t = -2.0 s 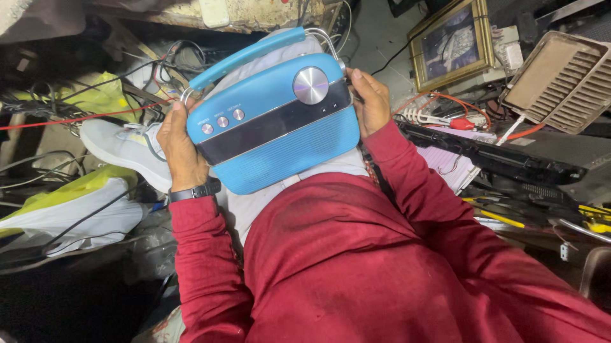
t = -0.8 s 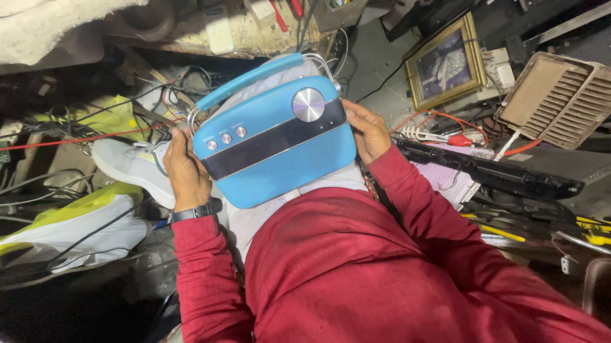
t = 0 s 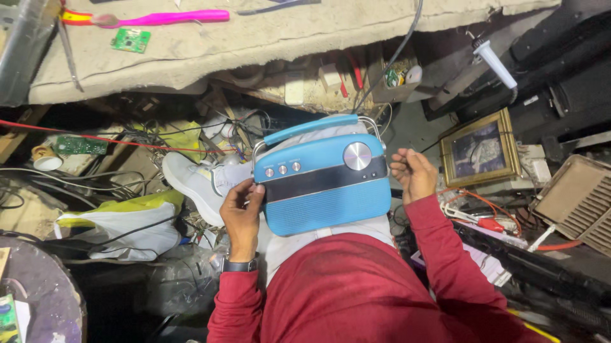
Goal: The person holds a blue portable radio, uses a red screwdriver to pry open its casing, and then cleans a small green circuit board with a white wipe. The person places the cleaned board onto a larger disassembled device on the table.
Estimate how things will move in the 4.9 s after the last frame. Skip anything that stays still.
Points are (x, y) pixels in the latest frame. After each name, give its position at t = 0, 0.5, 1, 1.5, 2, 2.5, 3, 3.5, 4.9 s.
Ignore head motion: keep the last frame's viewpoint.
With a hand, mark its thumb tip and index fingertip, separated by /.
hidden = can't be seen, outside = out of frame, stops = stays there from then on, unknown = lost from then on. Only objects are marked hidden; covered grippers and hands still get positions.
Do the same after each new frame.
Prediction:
blue portable radio: (323, 183) (320, 178) (322, 175) (319, 185) (320, 188) (320, 188) (316, 189) (310, 163) (321, 179)
red screwdriver: hidden outside outside outside outside (385, 45) (219, 29) hidden (282, 244)
left hand: (259, 190)/(252, 182) (254, 185)/(253, 181) (254, 187)/(256, 183) (251, 197)/(254, 197) (251, 198)/(253, 195) (251, 199)/(255, 199) (248, 198)/(252, 199) (243, 195)/(246, 197) (251, 189)/(256, 191)
right hand: (410, 151)/(401, 151) (396, 39)/(402, 29) outside outside (405, 0)/outside (383, 47)/(393, 37) (231, 32)/(211, 45) outside (275, 237)/(283, 232)

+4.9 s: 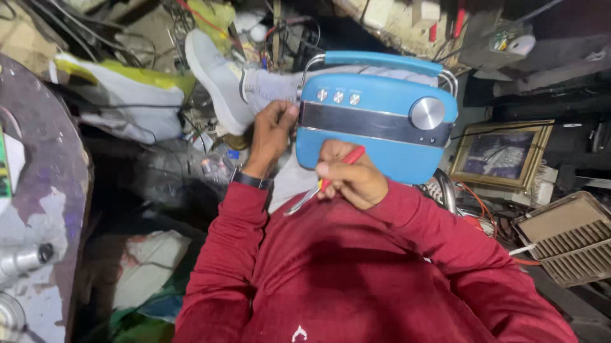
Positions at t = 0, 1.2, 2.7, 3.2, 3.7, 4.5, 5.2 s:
blue portable radio: (374, 126) (384, 125) (387, 120) (386, 116) (378, 118) (381, 115) (383, 117)
red screwdriver: (327, 177) (313, 129) (306, 127) (315, 130) (323, 162) (323, 113) (314, 117)
right hand: (321, 168)/(328, 165) (301, 125)/(307, 122) (293, 123)/(298, 116) (307, 129)/(314, 122) (318, 144)/(297, 142) (311, 111)/(317, 101) (300, 117)/(308, 111)

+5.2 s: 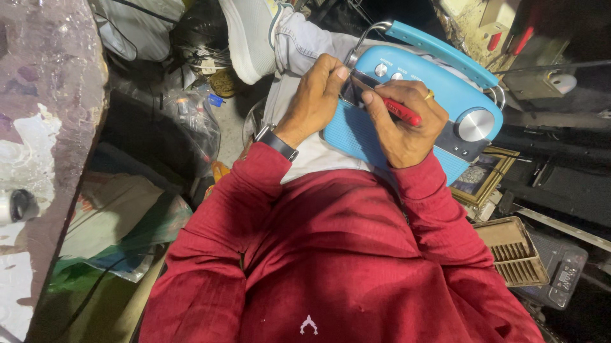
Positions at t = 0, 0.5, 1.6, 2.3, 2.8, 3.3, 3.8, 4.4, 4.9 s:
blue portable radio: (418, 114) (418, 113) (414, 116) (371, 123) (371, 123) (378, 138) stops
red screwdriver: (388, 103) (381, 106) (369, 125) (476, 200) (477, 220) (461, 221) (467, 235) (469, 229) (470, 220)
left hand: (343, 70)/(340, 72) (342, 69)/(339, 71) (330, 71)/(328, 71) (221, 75)/(216, 49) (446, 90)/(457, 75) (451, 165)/(449, 164) (456, 159)/(455, 155) (459, 151)/(458, 151) (462, 153)/(462, 153)
right hand: (365, 96)/(380, 92) (360, 95)/(373, 95) (348, 115)/(355, 116) (498, 199)/(479, 198) (474, 206)/(480, 211) (455, 205)/(466, 207) (466, 215)/(476, 220) (472, 208)/(484, 213) (476, 203)/(487, 205)

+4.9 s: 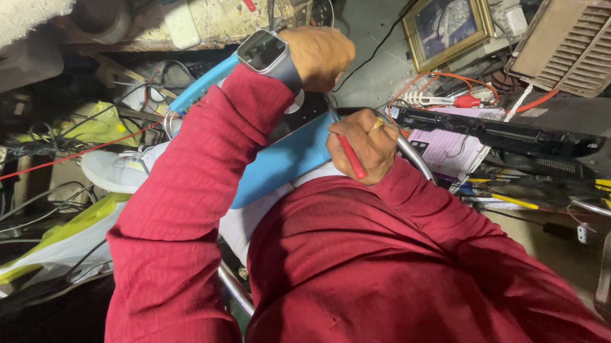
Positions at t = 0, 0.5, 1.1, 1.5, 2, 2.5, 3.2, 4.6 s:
red screwdriver: (346, 146) (337, 141) (338, 138) (337, 136) (344, 137) (346, 148) (348, 164) (329, 152)
left hand: (322, 77)/(325, 75) (320, 73)/(327, 69) (325, 77)/(323, 72) (323, 79)/(323, 71) (316, 72)/(315, 68) (316, 71)/(316, 65) (319, 73)/(316, 69) (320, 76)/(319, 71)
right hand: (339, 124)/(337, 124) (332, 117)/(328, 116) (332, 116)/(329, 115) (331, 112)/(329, 111) (336, 119)/(336, 119) (334, 129)/(334, 128) (328, 132)/(323, 131) (316, 121)/(310, 118)

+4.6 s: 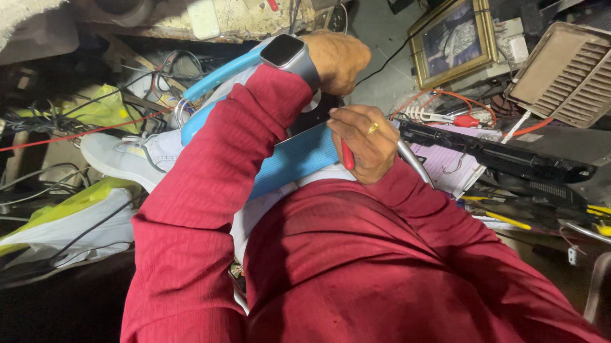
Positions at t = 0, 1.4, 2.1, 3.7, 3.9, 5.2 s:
blue portable radio: (288, 131) (272, 130) (284, 123) (278, 128) (278, 128) (285, 122)
red screwdriver: (347, 154) (361, 83) (363, 86) hidden hidden hidden
left hand: (339, 81)/(337, 76) (172, 93)/(170, 90) (112, 175)/(111, 172) (166, 207)/(166, 206) (164, 199)/(171, 199) (184, 104)/(195, 96)
right hand: (335, 123)/(332, 119) (340, 88)/(330, 86) (345, 91)/(335, 88) outside outside (316, 37)/(317, 34)

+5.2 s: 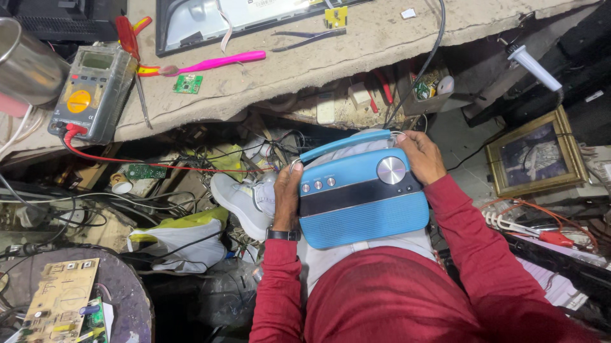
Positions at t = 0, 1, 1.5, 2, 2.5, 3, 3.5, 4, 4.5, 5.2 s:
blue portable radio: (362, 196) (347, 203) (347, 201) (348, 200) (348, 201) (346, 199) (344, 195) stops
left hand: (297, 165)/(302, 163) (265, 180)/(281, 184) (274, 186)/(280, 182) (272, 184)/(280, 178) (286, 185)/(287, 177) (252, 189)/(280, 177) (265, 197)/(278, 177) (265, 195)/(282, 179) (238, 191)/(277, 182) (244, 189)/(281, 178)
right hand: (402, 137)/(402, 135) (388, 153)/(386, 150) (382, 151)/(387, 145) (386, 151)/(389, 146) (456, 102)/(417, 101) (369, 152)/(375, 141) (385, 155)/(389, 130) (391, 177)/(407, 137) (417, 177)/(404, 141) (412, 176)/(401, 148)

